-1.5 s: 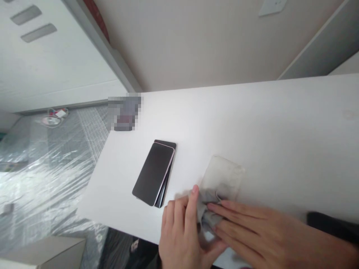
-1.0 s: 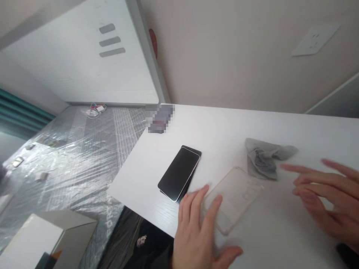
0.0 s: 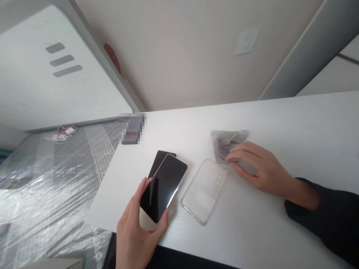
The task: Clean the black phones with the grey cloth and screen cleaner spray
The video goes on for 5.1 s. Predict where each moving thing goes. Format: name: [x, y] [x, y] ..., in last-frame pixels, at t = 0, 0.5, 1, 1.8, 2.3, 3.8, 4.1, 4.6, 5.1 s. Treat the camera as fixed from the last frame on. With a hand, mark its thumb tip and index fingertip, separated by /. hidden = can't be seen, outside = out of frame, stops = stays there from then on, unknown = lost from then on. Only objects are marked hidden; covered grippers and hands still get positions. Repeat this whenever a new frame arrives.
grey cleaning cloth: [225, 143] [225, 143] [225, 143] [225, 143] [225, 143] [225, 143] [225, 143] [225, 143] [224, 151]
clear phone case: [204, 191] [214, 179] [208, 186] [206, 194] [205, 192] [213, 198] [216, 203] hidden hidden
black phone with rounded silver edge: [164, 188] [200, 195] [204, 196] [206, 194] [205, 193] [214, 200] [216, 204] [209, 208] [212, 204]
left hand: [163, 204]/[146, 178] [197, 212]/[191, 186] [197, 213]/[196, 188] [201, 212]/[201, 189] [214, 227]/[197, 183] [202, 215]/[201, 207] [216, 240]/[186, 188] [213, 250]/[186, 202] [209, 239]/[198, 223]
right hand: [233, 161]/[228, 162] [230, 172]/[215, 162] [225, 180]/[214, 163] [228, 183]/[216, 171] [228, 180]/[216, 168] [230, 207]/[220, 170] [231, 212]/[218, 176] [227, 214]/[206, 187] [237, 158]/[219, 153]

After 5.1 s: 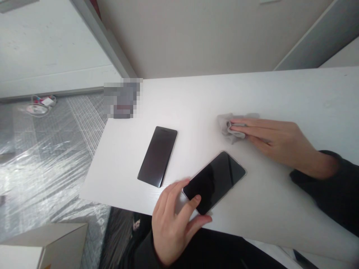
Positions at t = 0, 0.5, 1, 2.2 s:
grey cleaning cloth: [233, 127] [211, 164] [233, 140] [263, 179]
black phone with rounded silver edge: [214, 182] [202, 187] [202, 169] [189, 149]
left hand: [208, 213]/[198, 199] [212, 204]/[189, 180] [205, 198]/[185, 174] [241, 181]/[232, 186]
right hand: [246, 136]/[227, 129] [223, 221]/[202, 178] [232, 151]/[224, 138] [292, 173]/[292, 176]

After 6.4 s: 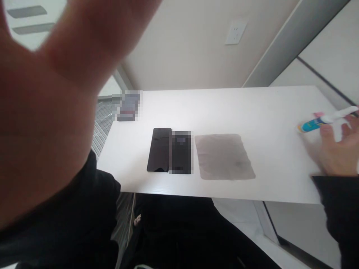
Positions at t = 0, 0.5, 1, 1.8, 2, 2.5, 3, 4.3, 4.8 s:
grey cleaning cloth: [224, 156] [224, 156] [224, 156] [224, 156] [224, 156] [224, 156] [224, 156] [215, 153] [219, 144]
black phone with squared corners: [159, 149] [159, 149] [159, 149] [159, 149] [159, 149] [159, 149] [159, 149] [151, 148] [164, 151]
screen cleaner spray bottle: [321, 122] [300, 130] [276, 139] [241, 156] [243, 155] [278, 135] [312, 117] stops

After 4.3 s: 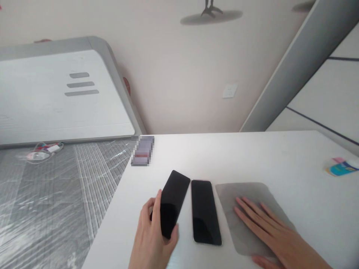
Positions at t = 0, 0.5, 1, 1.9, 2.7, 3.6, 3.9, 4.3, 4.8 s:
grey cleaning cloth: [251, 213] [252, 199] [232, 201] [196, 204] [197, 206] [195, 226] [206, 217] [213, 224] [222, 209]
black phone with squared corners: [172, 202] [188, 206] [207, 210] [215, 193] [218, 192] [221, 193] [222, 194] [222, 194] hidden
left hand: [169, 220]/[159, 190] [175, 226]/[169, 187] [194, 237]/[189, 192] [190, 243]/[175, 197] [196, 245]/[182, 204] [177, 232]/[177, 211] [205, 227]/[203, 198] [204, 242]/[207, 205] [220, 227]/[215, 191]
right hand: [248, 248]/[240, 210] [256, 220]/[236, 206] unknown

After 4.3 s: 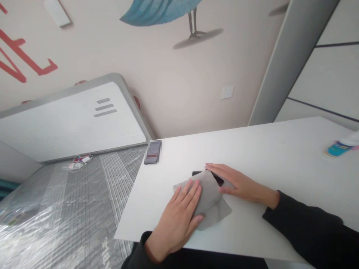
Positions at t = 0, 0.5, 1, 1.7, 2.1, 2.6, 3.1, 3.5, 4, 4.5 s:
grey cleaning cloth: [206, 199] [213, 187] [203, 197] [206, 192] [206, 183] [208, 185] [204, 195] [212, 187] [189, 199] [213, 188]
black phone with squared corners: [217, 179] hidden hidden [220, 181] [210, 172] [193, 205] [219, 181] [190, 205] [211, 183] [192, 204]
left hand: [203, 216]/[204, 188] [217, 205]/[213, 178] [202, 218]/[206, 194] [202, 217]/[214, 189] [201, 213]/[217, 184] [204, 209]/[217, 177] [200, 215]/[215, 187] [211, 200]/[224, 176] [186, 223]/[205, 199] [213, 203]/[228, 182]
right hand: [216, 191]/[204, 169] [217, 179]/[210, 170] unknown

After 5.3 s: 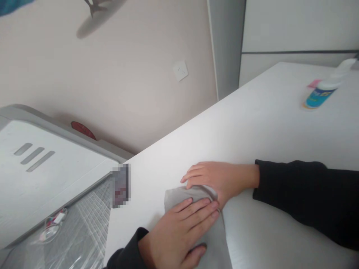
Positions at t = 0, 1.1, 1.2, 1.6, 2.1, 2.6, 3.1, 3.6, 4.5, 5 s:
grey cleaning cloth: [197, 223] [200, 228] [192, 233] [192, 236] [189, 236] [177, 244] [181, 246] [191, 241] [197, 229] [183, 226]
black phone with squared corners: hidden hidden [208, 209] [208, 208] [205, 208] [197, 216] [194, 214] [197, 215] [209, 216] [203, 213]
left hand: [203, 251]/[219, 212] [202, 251]/[213, 209] [195, 260]/[206, 219] [196, 264]/[206, 222] [197, 255]/[201, 213] outside/[187, 230] [187, 262]/[182, 226] [194, 247]/[175, 213] [183, 229]/[198, 220] [211, 244]/[190, 198]
right hand: [208, 214]/[188, 193] [209, 215]/[189, 194] [208, 220]/[189, 193] [209, 222]/[190, 194] [209, 223]/[189, 192] [210, 223]/[192, 194] [204, 219]/[188, 198] [207, 226]/[189, 199] [202, 233]/[214, 221] [189, 212]/[201, 221]

